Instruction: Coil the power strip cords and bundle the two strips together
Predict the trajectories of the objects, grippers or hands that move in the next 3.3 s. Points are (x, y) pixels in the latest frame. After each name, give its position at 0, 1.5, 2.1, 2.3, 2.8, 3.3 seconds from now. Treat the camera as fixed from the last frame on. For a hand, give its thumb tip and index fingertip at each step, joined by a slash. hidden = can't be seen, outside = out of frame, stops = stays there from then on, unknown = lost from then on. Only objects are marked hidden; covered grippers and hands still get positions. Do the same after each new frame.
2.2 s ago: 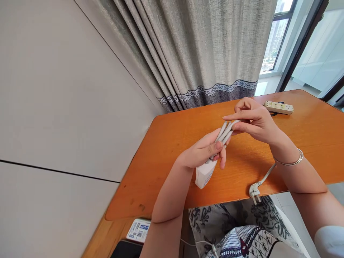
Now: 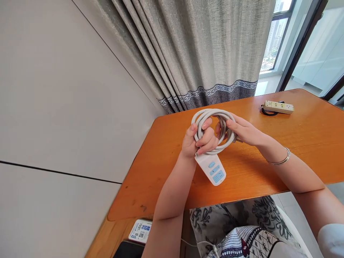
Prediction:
white power strip with white cord: (211, 168) (214, 154) (214, 159) (211, 158) (205, 143) (218, 127)
left hand: (193, 115)/(204, 131) (217, 116)/(223, 115) (221, 123)/(219, 128) (219, 120)/(219, 123) (162, 98)/(176, 108) (208, 114)/(207, 120)
right hand: (224, 120)/(209, 118) (218, 122)/(220, 125) (217, 126)/(218, 119) (220, 122)/(217, 113) (210, 153)/(208, 140) (220, 131)/(221, 104)

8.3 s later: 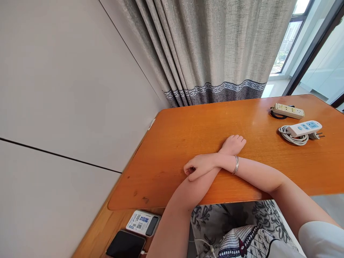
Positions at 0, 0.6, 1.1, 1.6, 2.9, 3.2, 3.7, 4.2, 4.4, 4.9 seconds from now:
white power strip with white cord: (304, 129) (304, 129) (304, 129) (304, 129) (304, 129) (304, 129) (300, 128) (296, 130) (284, 130) (255, 131)
left hand: (240, 142)/(241, 144) (238, 141)/(239, 143) (237, 142)/(239, 143) (242, 146)/(242, 139) (239, 140)/(240, 143) (237, 142)/(239, 142) (238, 142)/(239, 142) (238, 142)/(240, 141) (240, 142)/(241, 139) (234, 134)/(229, 127)
right hand: (189, 180)/(191, 178) (189, 189)/(193, 174) (187, 187)/(194, 174) (188, 189)/(193, 175) (237, 137)/(240, 139) (291, 115)/(292, 118) (295, 121)/(296, 120) (284, 133)/(293, 124) (276, 136)/(281, 128) (254, 130)/(247, 135)

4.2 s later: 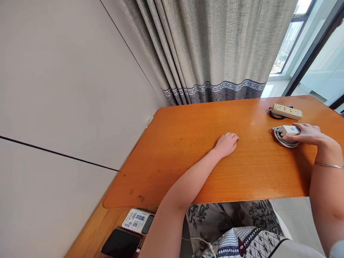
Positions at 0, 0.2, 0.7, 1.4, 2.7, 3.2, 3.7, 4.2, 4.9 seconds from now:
white power strip with white cord: (293, 131) (282, 131) (252, 132) (255, 129) (273, 122) (269, 129) (277, 131) (297, 130) (307, 131)
left hand: (236, 142)/(238, 141) (238, 142)/(239, 139) (232, 134)/(227, 127) unknown
right hand: (282, 134)/(291, 125) (274, 137)/(279, 129) (252, 130)/(245, 135) (255, 129)/(252, 131) (272, 127)/(274, 120) (271, 135)/(271, 125) (281, 134)/(283, 128) (303, 130)/(304, 121) (283, 113)/(287, 105)

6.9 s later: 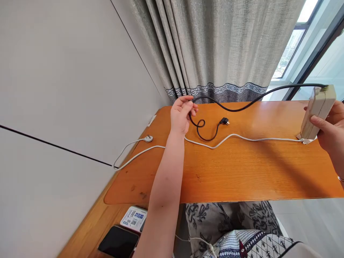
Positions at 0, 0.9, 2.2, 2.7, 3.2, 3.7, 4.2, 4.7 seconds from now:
cream power strip with black cord: (318, 113) (307, 117) (338, 134) (324, 148) (315, 146) (331, 145) (331, 145) (323, 146)
left hand: (186, 97)/(192, 98) (221, 136)/(220, 134) (197, 108)/(194, 110) (200, 126)/(188, 129) (193, 134)/(193, 132) (212, 140)/(211, 119) (226, 151)/(229, 132) (227, 126)/(222, 130)
right hand: (306, 119)/(314, 101) (299, 120)/(304, 107) (324, 139)/(330, 130) (329, 151)/(321, 144) (309, 141)/(303, 133) (238, 146)/(231, 133) (230, 141)/(225, 138) (251, 107)/(257, 117)

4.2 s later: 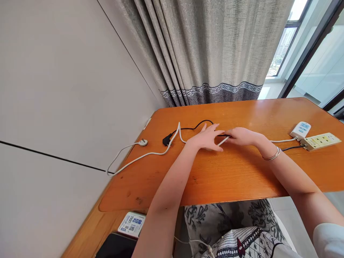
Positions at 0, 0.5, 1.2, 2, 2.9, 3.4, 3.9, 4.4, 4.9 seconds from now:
white power strip with white cord: (301, 130) (293, 132) (254, 137) (218, 128) (217, 132) (216, 134) (212, 129) (230, 152) (217, 136)
cream power strip with black cord: (321, 141) (315, 143) (264, 147) (230, 143) (239, 151) (210, 155) (215, 147) (221, 159) (217, 156)
left hand: (222, 151)/(224, 132) (221, 126)/(216, 131) (231, 134)/(231, 116) (215, 121)/(208, 131) (229, 132)/(232, 133) (196, 99)/(199, 113) (198, 99)/(205, 106) (184, 110)/(220, 140) (215, 149)/(221, 126)
right hand: (225, 141)/(221, 139) (242, 107)/(250, 117) outside/(235, 29) outside unknown

